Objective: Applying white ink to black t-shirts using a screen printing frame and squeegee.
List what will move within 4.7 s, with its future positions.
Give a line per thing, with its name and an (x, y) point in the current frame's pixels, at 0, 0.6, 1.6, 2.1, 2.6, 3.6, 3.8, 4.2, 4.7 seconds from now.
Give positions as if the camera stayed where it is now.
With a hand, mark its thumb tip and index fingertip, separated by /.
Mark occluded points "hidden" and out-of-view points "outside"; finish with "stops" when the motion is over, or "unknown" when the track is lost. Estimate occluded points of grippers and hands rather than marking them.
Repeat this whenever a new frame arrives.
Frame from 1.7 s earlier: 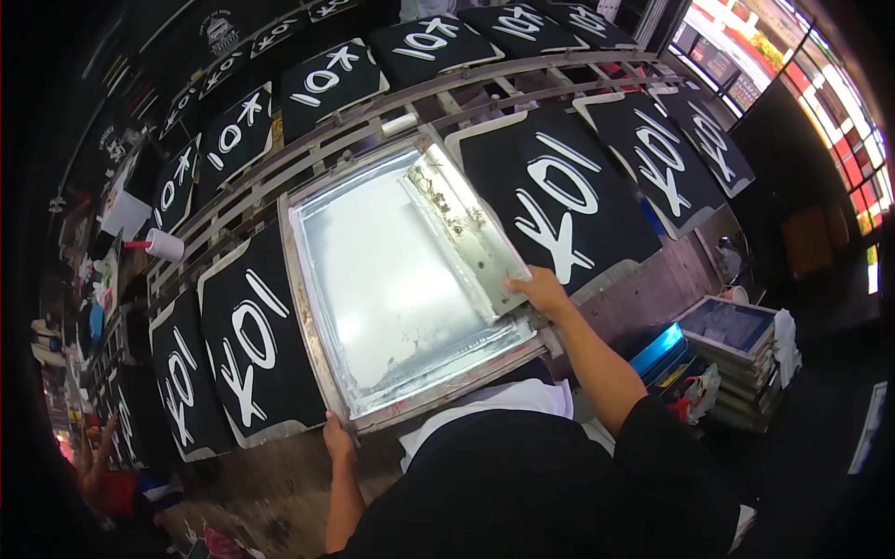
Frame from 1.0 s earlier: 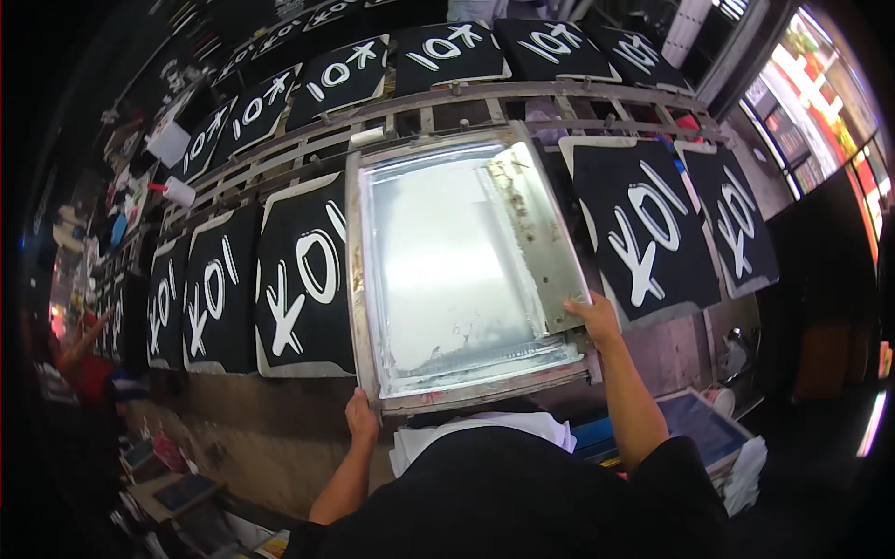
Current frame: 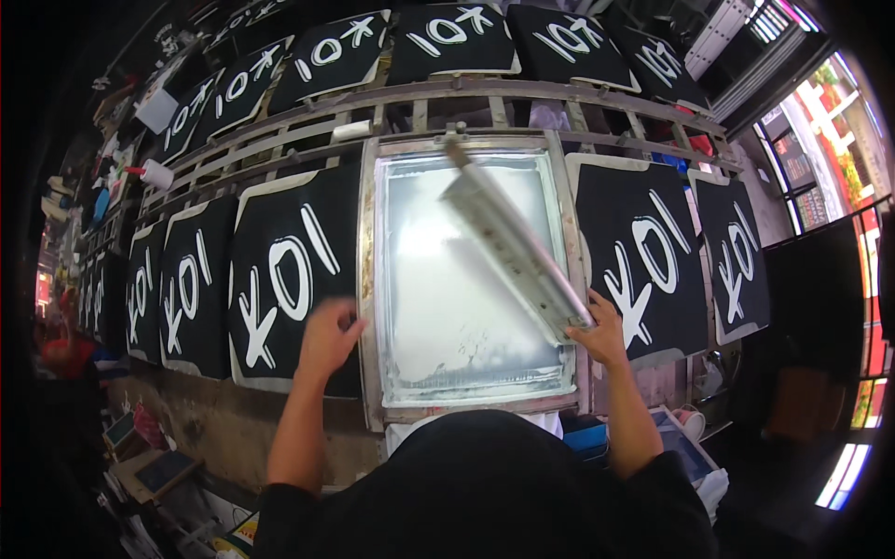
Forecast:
metal squeegee: (515, 249) (465, 155) (466, 187) (472, 304) (470, 276) (478, 385) (466, 228) (463, 165) (476, 402)
left hand: (366, 328)/(349, 313) (379, 163)/(387, 153) (379, 196)/(387, 185) (378, 311)/(388, 290) (372, 283)/(381, 272) (379, 385)/(389, 368) (371, 235)/(384, 221) (379, 178)/(386, 168) (383, 402)/(391, 387)
right hand: (571, 326)/(580, 304) (542, 157)/(535, 144) (551, 195)/(541, 182) (566, 306)/(557, 289) (564, 275)/(551, 260) (565, 378)/(558, 359) (558, 234)/(547, 218) (549, 169)/(539, 157) (568, 387)/(560, 377)

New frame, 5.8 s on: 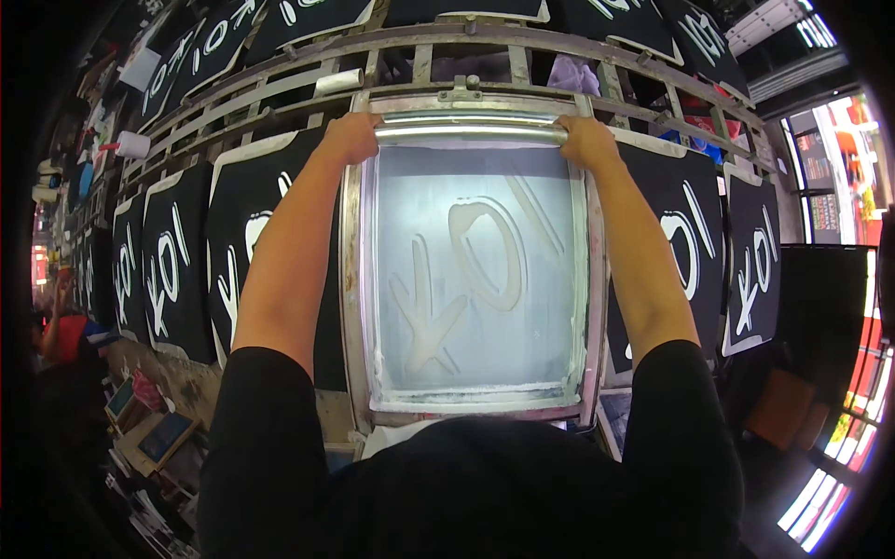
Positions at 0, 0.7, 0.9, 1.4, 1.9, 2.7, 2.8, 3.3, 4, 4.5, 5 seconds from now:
screen printing frame with white ink: (475, 259) (475, 259) (475, 259) (481, 273) (586, 282) (648, 267) (646, 265) (643, 266) (656, 273) (659, 274) (647, 278)
metal squeegee: (470, 129) (475, 399) (500, 299) (573, 257) (668, 272) (722, 248) (719, 248) (716, 254) (729, 253) (732, 253) (704, 251)
left hand: (368, 145)/(378, 129) (372, 398)/(377, 378) (333, 363)/(322, 358) (334, 369)/(348, 370) (439, 405)/(442, 414) (554, 366)/(560, 366) (553, 363)/(557, 364) (555, 365)/(556, 368) (542, 367)/(546, 368) (551, 393)/(544, 397) (514, 383)/(517, 384)
right hand: (571, 147)/(561, 126) (572, 397)/(568, 379) (577, 372)/(592, 348) (588, 331)/(591, 321) (667, 339)/(664, 328) (722, 309)/(717, 298) (717, 310)/(714, 298) (718, 313)/(715, 301) (728, 314)/(722, 303) (727, 318)/(723, 305) (706, 312)/(701, 296)

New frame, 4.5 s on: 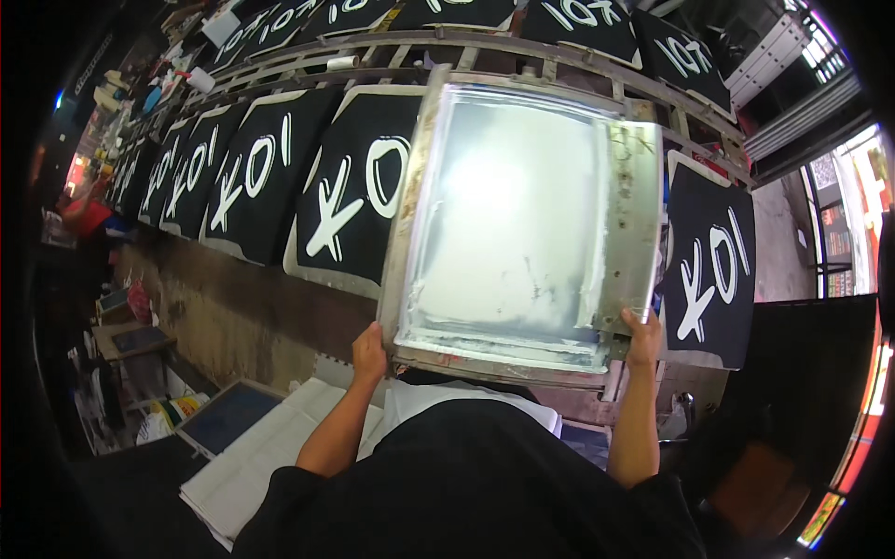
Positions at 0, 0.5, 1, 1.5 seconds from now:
screen printing frame with white ink: (513, 226) (513, 238) (502, 231) (492, 208)
metal squeegee: (633, 224) (591, 217) (584, 214) (523, 193)
left hand: (378, 321)/(383, 334) (352, 300)/(363, 312) (353, 288)/(368, 293) (393, 191)/(391, 158)
right hand: (625, 308)/(629, 296) (593, 294)/(598, 282) (578, 289)/(588, 278) (568, 278)/(580, 256)

